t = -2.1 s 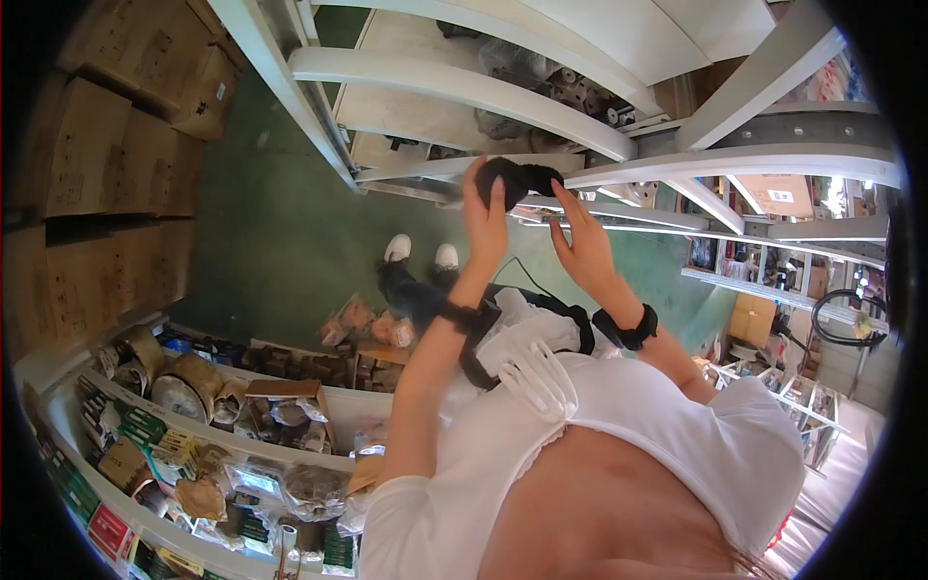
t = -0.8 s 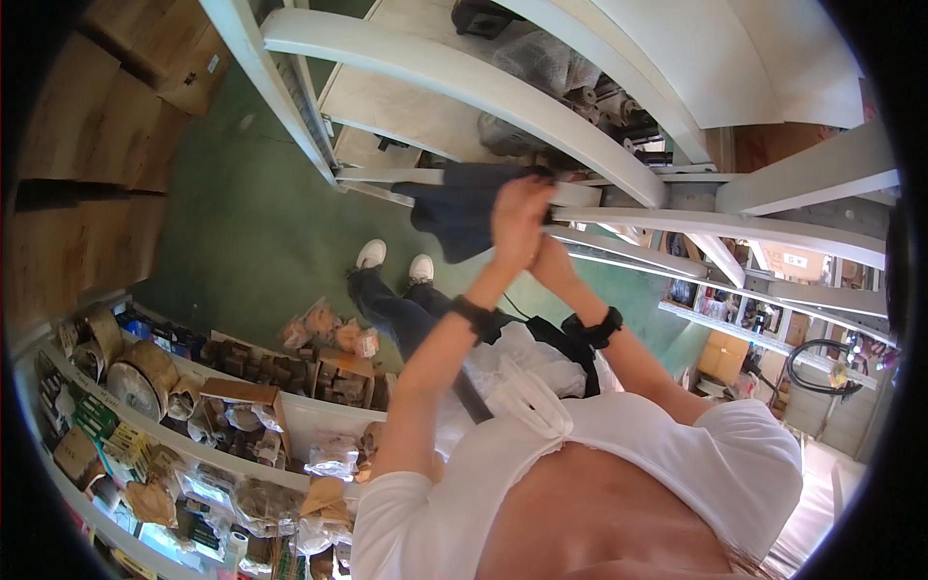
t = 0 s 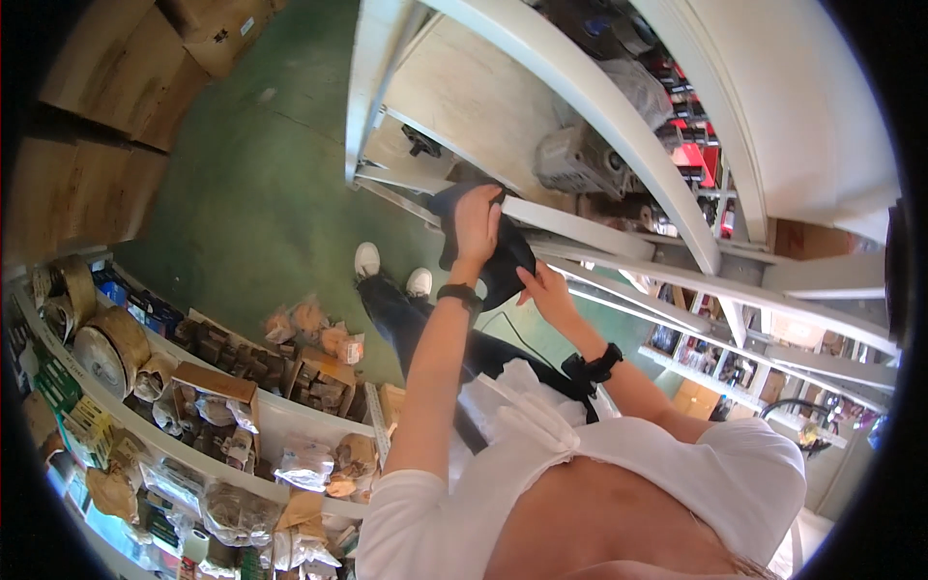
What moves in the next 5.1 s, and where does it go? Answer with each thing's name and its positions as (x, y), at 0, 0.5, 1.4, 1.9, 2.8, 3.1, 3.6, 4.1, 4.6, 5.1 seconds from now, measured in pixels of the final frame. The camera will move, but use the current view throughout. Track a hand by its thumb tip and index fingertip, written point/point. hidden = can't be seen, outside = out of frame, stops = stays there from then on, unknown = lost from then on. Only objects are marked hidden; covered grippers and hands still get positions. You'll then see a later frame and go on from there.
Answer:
black cleaning cloth: (496, 246) (424, 215) (464, 228) (515, 237) (556, 227) (576, 243) (636, 168) (576, 206) (602, 179) (489, 114)
left hand: (498, 207)/(498, 192) (415, 183)/(416, 171) (489, 199)/(485, 186) (571, 239)/(581, 231) (522, 238)/(513, 157) (539, 238)/(544, 194) (613, 180)/(618, 143) (560, 220)/(572, 184) (569, 197)/(573, 173) (458, 119)/(465, 92)
right hand: (519, 272)/(520, 273) (439, 241)/(448, 242) (502, 288)/(512, 282) (550, 304)/(567, 316) (590, 290)/(615, 266) (591, 283)/(638, 250) (637, 175)/(702, 185) (606, 216)/(652, 194) (621, 182)/(681, 176) (528, 73)/(567, 34)

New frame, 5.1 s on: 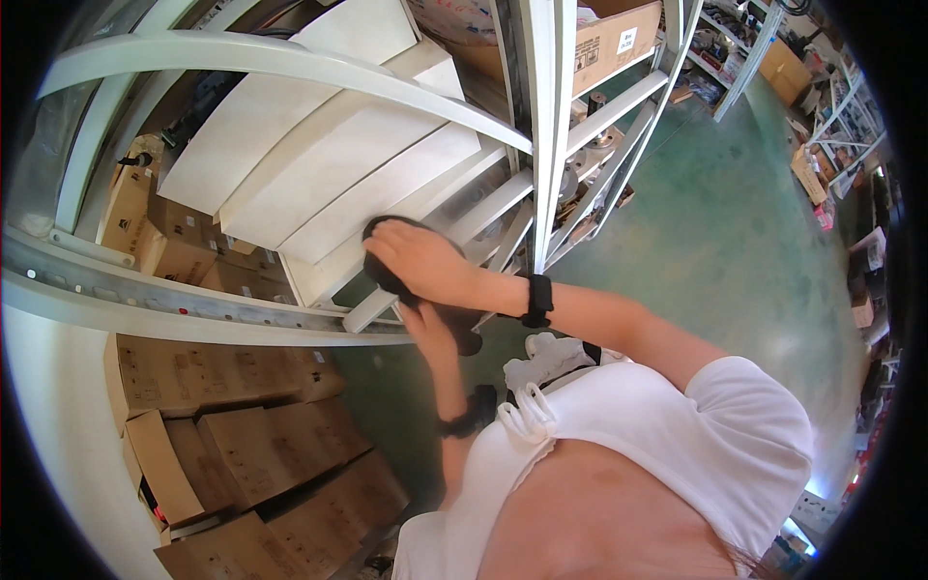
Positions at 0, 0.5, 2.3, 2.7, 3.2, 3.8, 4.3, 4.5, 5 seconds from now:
black cleaning cloth: (420, 283) (488, 234) (495, 156) (527, 198) (466, 216) (380, 218) (383, 160) (372, 158) (335, 165)
long white cardboard box: (276, 119) (276, 119) (276, 119) (276, 119) (276, 119) (276, 119) (282, 63) (272, 55) (277, 53)
left hand: (422, 295)/(411, 280) (489, 250)/(473, 232) (500, 158)/(445, 140) (560, 213)/(530, 192) (465, 264)/(422, 254) (347, 248)/(319, 219) (242, 92)/(217, 85) (227, 78)/(210, 66) (248, 60)/(225, 47)
right hand: (398, 265)/(377, 242) (485, 212)/(462, 179) (409, 81)/(401, 67) (498, 138)/(475, 94) (481, 239)/(484, 156) (411, 200)/(383, 146) (389, 145)/(377, 90) (357, 135)/(354, 80) (251, 208)/(259, 203)

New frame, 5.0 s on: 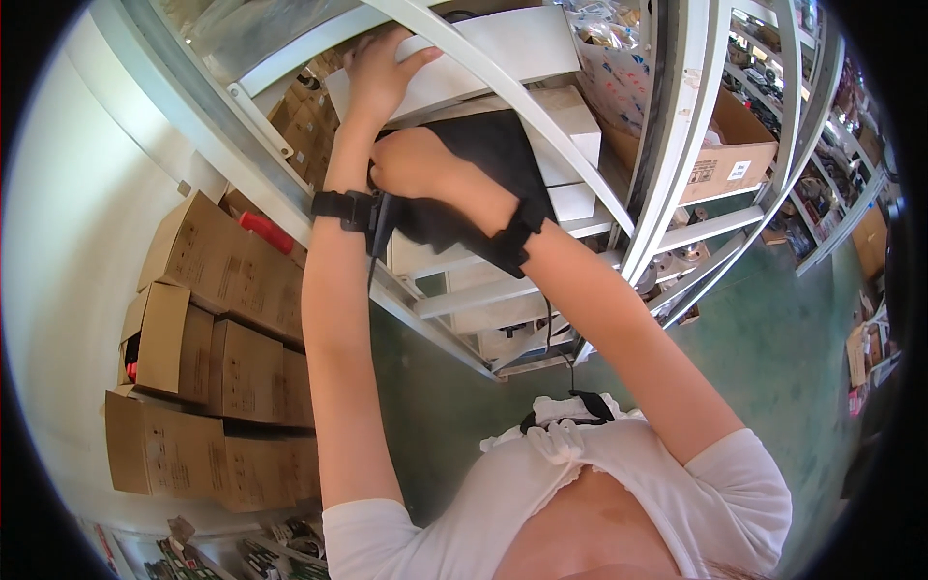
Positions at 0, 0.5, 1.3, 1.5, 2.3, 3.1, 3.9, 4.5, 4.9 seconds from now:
black cleaning cloth: (471, 174) (546, 187) (469, 177) (491, 233) (576, 288) (757, 307) (821, 357) (874, 295) (879, 288)
long white cardboard box: (464, 61) (461, 71) (465, 74) (469, 80) (494, 116) (615, 111) hidden hidden hidden
left hand: (439, 54)/(422, 32) (440, 63)/(416, 49) (435, 68)/(417, 49) (432, 82)/(414, 64) (416, 128)/(391, 112) (713, 375)/(720, 354) (776, 369)/(784, 359) (855, 253)/(856, 243) (867, 297)/(874, 285)
right hand: (387, 172)/(394, 172) (482, 144)/(485, 126) (383, 201)/(368, 197) (439, 243)/(417, 239) (615, 290)/(597, 255) (779, 349)/(801, 293) (835, 361)/(856, 344) unknown

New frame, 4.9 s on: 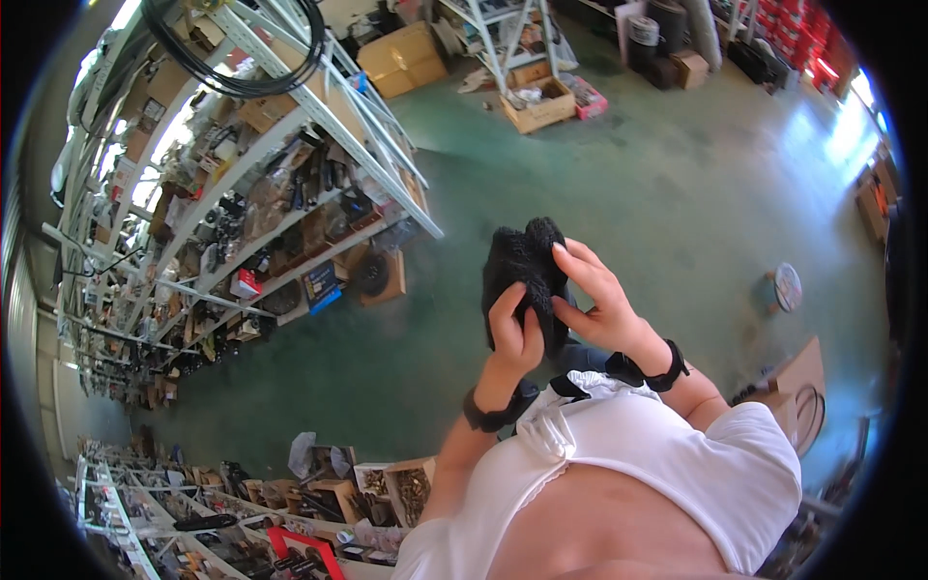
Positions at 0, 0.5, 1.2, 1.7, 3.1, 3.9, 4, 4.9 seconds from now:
black cleaning cloth: (525, 275) (470, 181) (426, 135) (391, 155) (419, 61) (326, 57) (301, 48) (255, 26)
left hand: (532, 309)/(513, 286) (452, 183)/(440, 168) (393, 133)/(383, 131) (381, 158)/(366, 160) (405, 71)/(412, 77) (341, 71)/(329, 82) (319, 61)/(303, 69) (261, 44)/(248, 44)
right hand: (554, 305)/(543, 256) (480, 193)/(465, 142) (437, 132)/(444, 130) (395, 146)/(400, 142) (409, 42)/(407, 46) (338, 43)/(318, 38) (316, 38)/(299, 31) (253, 28)/(241, 18)

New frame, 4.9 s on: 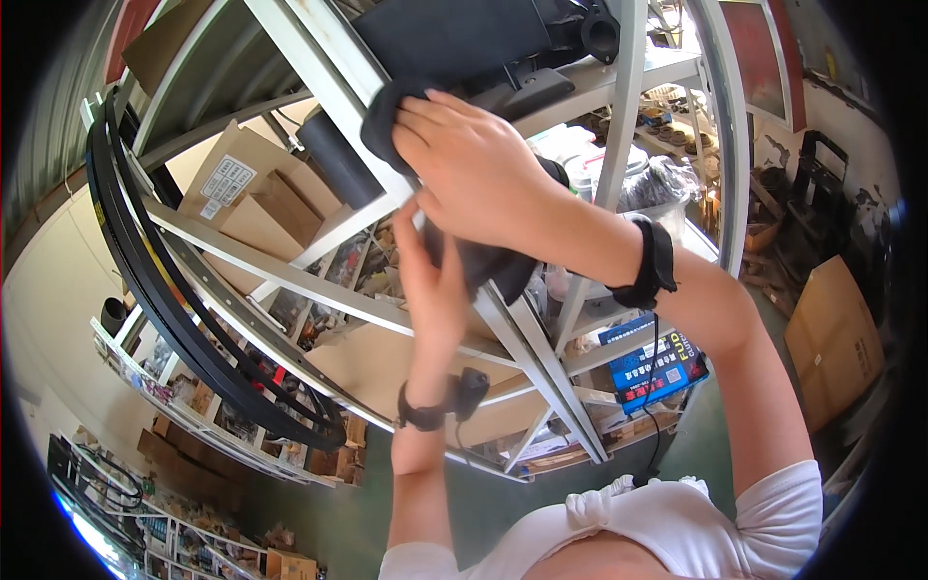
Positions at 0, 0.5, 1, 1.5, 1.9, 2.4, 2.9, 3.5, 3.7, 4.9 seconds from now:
black cleaning cloth: (442, 188) (402, 131) (441, 169) (384, 85) outside (469, 154) (559, 322) (604, 420) (620, 424) (574, 382)
left hand: (451, 238)/(431, 210) (411, 181)/(376, 150) (466, 229)/(445, 197) (420, 172)/(368, 129) (411, 208)/(344, 179) unknown
right hand: (425, 197)/(411, 142) (365, 112)/(348, 75) (406, 157)/(383, 118) (335, 43)/(316, 19) outside (432, 176)/(394, 170) (550, 369)/(528, 357) (579, 463)/(573, 451) (592, 467)/(582, 454) (620, 435)/(606, 417)

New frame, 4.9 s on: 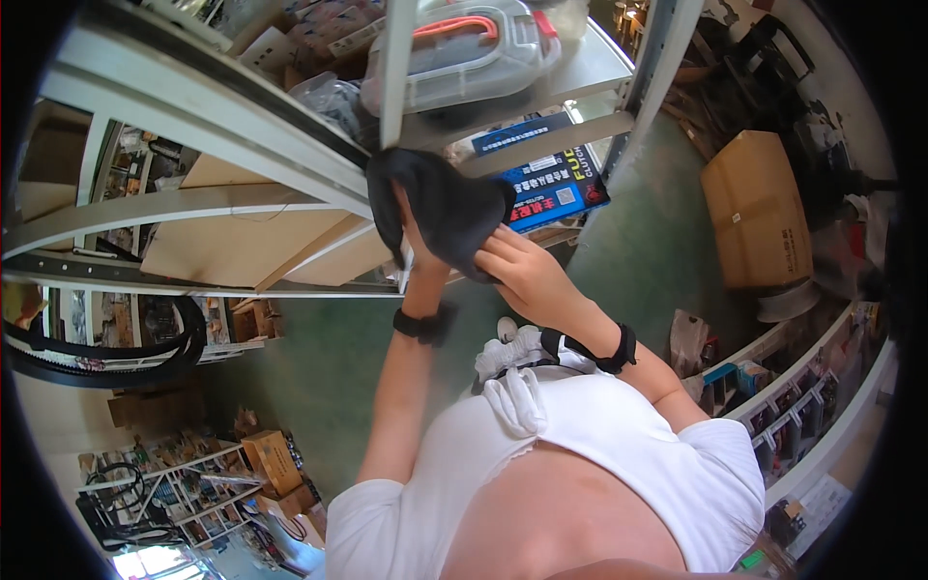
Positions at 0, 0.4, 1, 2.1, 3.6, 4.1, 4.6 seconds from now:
black cleaning cloth: (442, 206) (506, 181) (619, 162) (567, 189) (502, 257) (449, 225) (436, 212)
left hand: (466, 211)/(425, 177) (507, 197)/(486, 158) (602, 147)/(614, 122) (542, 167)/(536, 136) (460, 245)/(456, 238) (433, 230)/(429, 226) (423, 216)/(415, 210)
right hand: (502, 279)/(480, 257) (556, 228)/(553, 202) (640, 220)/(643, 205) (603, 201)/(607, 196) (515, 226)/(517, 215) (452, 221)/(456, 214) (432, 205)/(438, 189)

